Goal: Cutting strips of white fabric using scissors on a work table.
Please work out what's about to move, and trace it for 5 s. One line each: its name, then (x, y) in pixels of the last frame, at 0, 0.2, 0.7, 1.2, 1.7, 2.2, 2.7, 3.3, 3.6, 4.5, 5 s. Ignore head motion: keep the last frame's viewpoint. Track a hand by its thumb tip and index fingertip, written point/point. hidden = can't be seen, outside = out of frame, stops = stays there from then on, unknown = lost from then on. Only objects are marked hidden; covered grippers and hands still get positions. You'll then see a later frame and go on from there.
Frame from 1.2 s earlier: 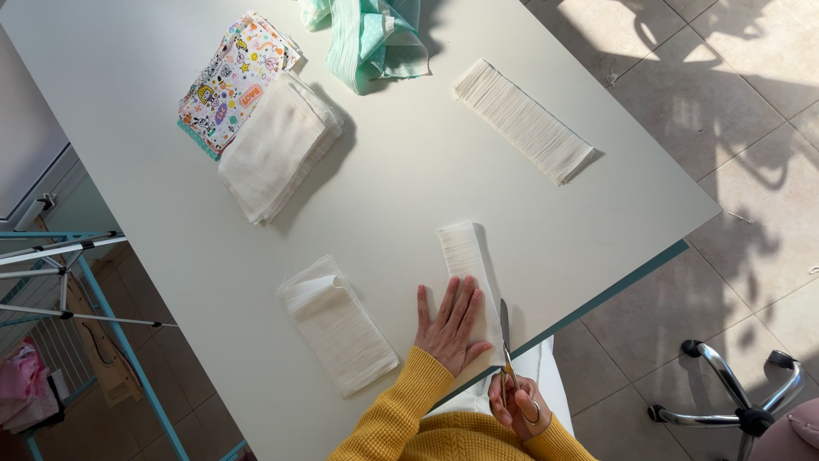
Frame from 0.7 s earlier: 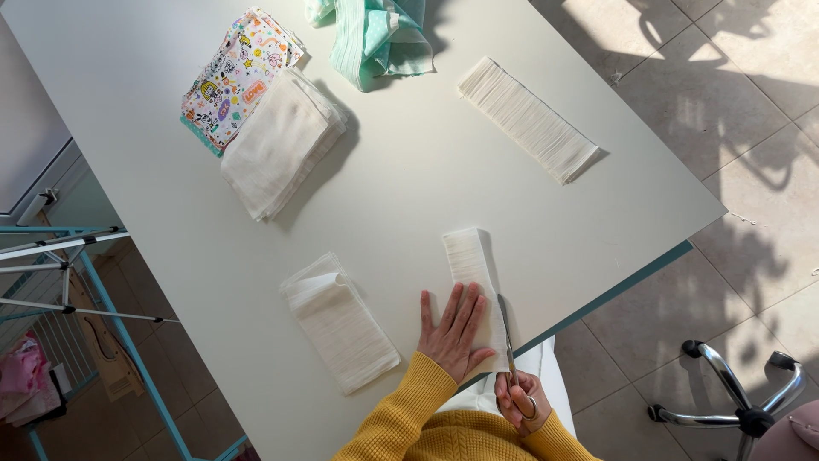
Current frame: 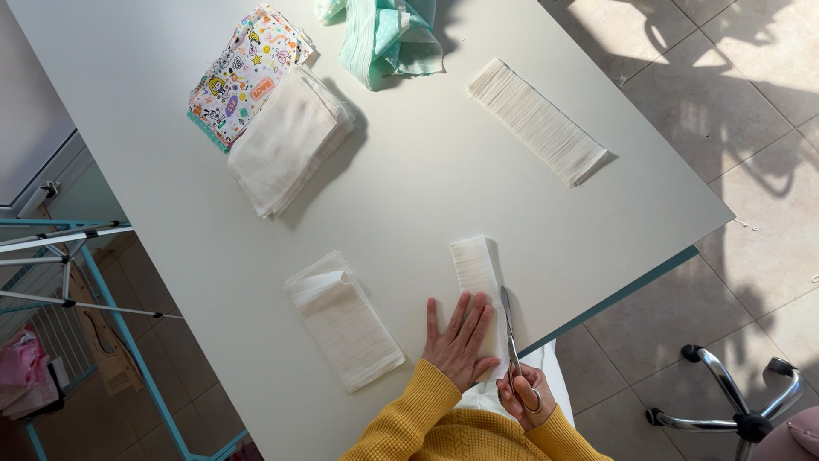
metal scissors: (512, 346) (511, 345) (511, 337) (509, 335) (503, 319) (499, 307) (495, 295) (530, 254) (509, 219) (596, 106) (395, 200)
folded white fabric strip: (481, 305) (481, 307) (483, 310) (480, 312) (478, 313) (476, 311) (475, 304) (464, 278) (469, 284) (520, 115) (520, 115)
thin white fabric sheet: (346, 324) (346, 324) (346, 324) (346, 324) (346, 324) (346, 324) (346, 324) (346, 324) (346, 324) (346, 324) (363, 307)
left hand: (502, 363)/(486, 305) (496, 335)/(485, 286) (491, 313)/(478, 269) (489, 316)/(471, 272) (488, 316)/(468, 271) (488, 314)/(467, 269) (486, 310)/(464, 264) (460, 263)/(432, 224) (452, 243)/(441, 229) (479, 109)/(453, 83) (393, 351)/(381, 347)
right hand: (524, 376)/(504, 385) (519, 376)/(505, 385) (528, 366)/(501, 377) (517, 364)/(505, 375) (514, 342)/(499, 358) (510, 327)/(494, 344) (500, 315)/(494, 331) (513, 289)/(514, 294) (484, 249)/(497, 233) (577, 161)/(596, 124) (431, 220)/(408, 202)

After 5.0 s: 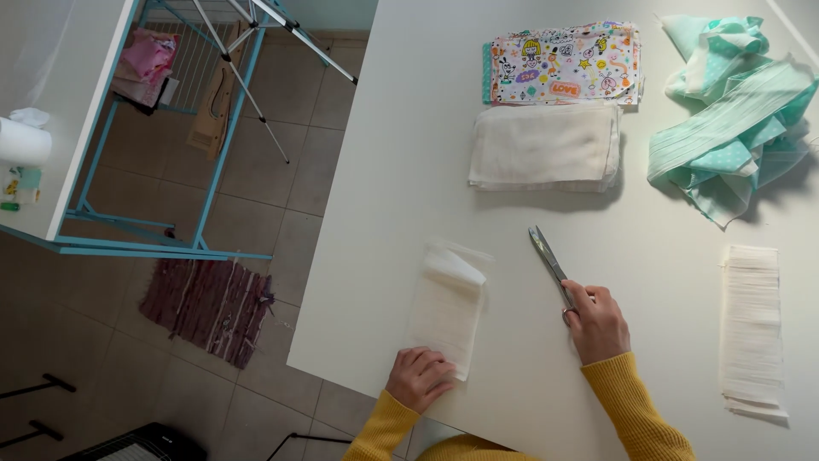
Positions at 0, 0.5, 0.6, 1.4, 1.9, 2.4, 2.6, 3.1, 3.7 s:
metal scissors: (557, 269) (537, 268) (535, 266) (535, 266) (535, 266) (535, 266) (535, 266) (535, 266) (527, 254)
thin white fabric sheet: (448, 314) (441, 313) (442, 312) (575, 361) (595, 386) (598, 386) (598, 385) (596, 382) (601, 378)
left hand: (455, 377)/(449, 367) (451, 373)/(450, 370) (448, 369)/(447, 367) (484, 339)/(491, 347) (531, 348)/(528, 342) (529, 345)/(530, 341) (529, 347)/(531, 345) (527, 347)/(534, 343) (577, 432)/(591, 388)
right hand: (570, 310)/(568, 282) (526, 325)/(523, 299) (488, 348)/(486, 327) (633, 396)/(636, 383) (648, 430)/(655, 422) (662, 410)/(670, 415) (661, 408)/(669, 414) (660, 401)/(669, 413) (529, 271)/(549, 266)

